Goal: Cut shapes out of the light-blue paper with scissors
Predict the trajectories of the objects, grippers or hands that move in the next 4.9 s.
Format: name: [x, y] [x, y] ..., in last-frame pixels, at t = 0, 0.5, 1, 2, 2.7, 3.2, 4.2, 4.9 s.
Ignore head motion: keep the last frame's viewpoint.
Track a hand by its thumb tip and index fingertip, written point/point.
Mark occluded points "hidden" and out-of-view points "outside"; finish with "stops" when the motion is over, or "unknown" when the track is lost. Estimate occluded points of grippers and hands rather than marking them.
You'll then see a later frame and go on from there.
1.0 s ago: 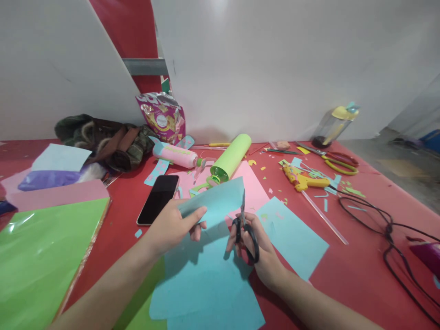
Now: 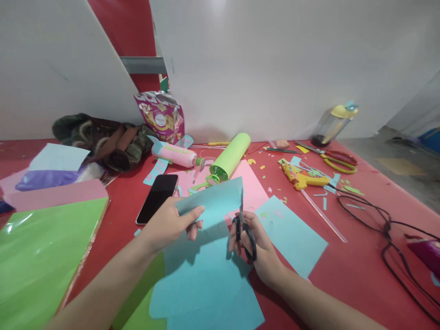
left hand: [207, 209]/[198, 222] [204, 210]/[195, 226] [204, 210]/[195, 226] [203, 210]/[193, 226] [204, 212]/[194, 227] [203, 212]/[193, 227] [203, 217]/[188, 228] [203, 218]/[189, 228]

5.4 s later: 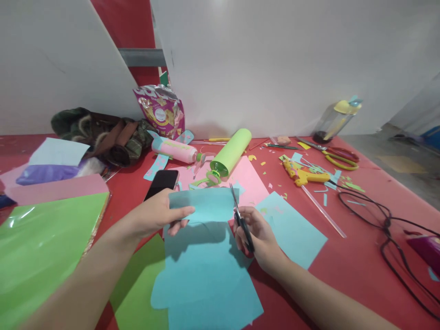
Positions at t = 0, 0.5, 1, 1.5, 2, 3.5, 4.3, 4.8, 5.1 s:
black-handled scissors: [239, 219] [238, 219] [240, 227] [232, 238] [247, 218] [242, 220] [231, 230] stops
small light-blue paper piece: [202, 205] [195, 206] [208, 241] [210, 242] [222, 214] [202, 193] [193, 189] [193, 192] [193, 193]
left hand: [198, 212]/[183, 221] [192, 210]/[175, 222] [203, 243]/[184, 252] [204, 235]/[188, 243] [199, 192]/[193, 198] [210, 210]/[211, 206] [210, 205]/[209, 197] [210, 208]/[211, 199] [211, 209]/[212, 201]
right hand: [236, 224]/[237, 214] [234, 224]/[236, 216] [228, 241]/[237, 220] [226, 250]/[228, 229] [235, 225]/[244, 211] [231, 224]/[238, 215] [241, 245]/[226, 220] [237, 242]/[224, 223] [236, 242]/[224, 225]

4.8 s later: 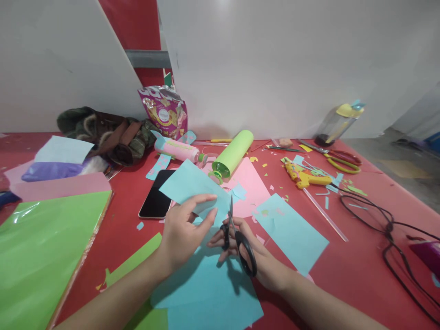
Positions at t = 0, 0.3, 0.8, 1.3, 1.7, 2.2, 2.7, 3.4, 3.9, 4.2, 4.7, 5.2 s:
right hand: [239, 242]/[226, 224] [238, 243]/[226, 225] [235, 242]/[225, 226] [238, 243]/[225, 225] [239, 242]/[225, 225] [238, 242]/[225, 225] [236, 242]/[225, 227] [235, 243]/[227, 230] [237, 250]/[226, 231] [240, 248]/[225, 230] [240, 247]/[225, 233] [238, 245]/[226, 234]

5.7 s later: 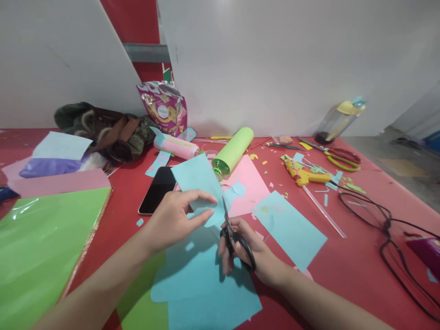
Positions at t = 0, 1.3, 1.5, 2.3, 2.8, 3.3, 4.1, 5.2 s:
black-handled scissors: [230, 233] [229, 235] [229, 236] [229, 235] [231, 231] [253, 221] [249, 218] [248, 216]
small light-blue paper piece: [200, 189] [201, 193] [201, 193] [201, 196] [195, 183] [228, 242] [225, 237] [226, 236]
left hand: [209, 210]/[214, 206] [209, 212]/[214, 209] [209, 213]/[212, 209] [209, 218]/[212, 213] [206, 202]/[207, 199] [215, 250]/[224, 260] [229, 221]/[216, 224] [225, 220]/[219, 223]
right hand: [235, 242]/[225, 232] [235, 246]/[226, 235] [233, 244]/[226, 235] [236, 247]/[225, 236] [234, 238]/[226, 230] [235, 225]/[248, 212] stops

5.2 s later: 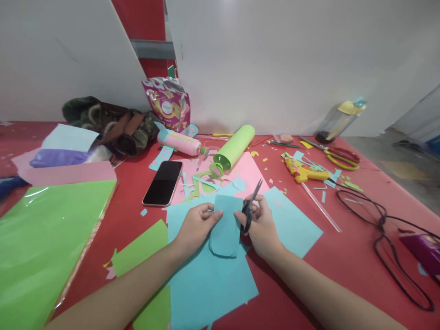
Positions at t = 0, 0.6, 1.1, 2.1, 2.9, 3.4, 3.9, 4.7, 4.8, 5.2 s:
small light-blue paper piece: [226, 225] [223, 219] [223, 219] [223, 218] [222, 219] [229, 212] stops
left hand: [226, 211]/[220, 214] [223, 206]/[215, 215] [223, 207]/[217, 216] [222, 207]/[212, 218] [222, 207]/[216, 214] stops

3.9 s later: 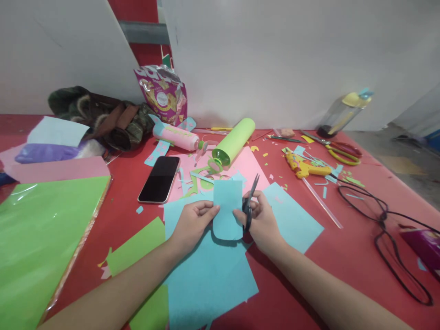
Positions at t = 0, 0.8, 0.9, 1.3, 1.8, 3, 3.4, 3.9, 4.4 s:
small light-blue paper piece: [228, 209] [227, 209] [228, 209] [228, 210] [227, 210] [227, 211] [226, 213] [221, 205] [217, 197]
left hand: [224, 207]/[218, 213] [223, 207]/[219, 214] [223, 206]/[219, 213] [222, 206]/[218, 213] [223, 206]/[218, 213] [220, 212]/[215, 197] [226, 221]/[230, 206] [222, 213]/[223, 193] [221, 208]/[221, 187]

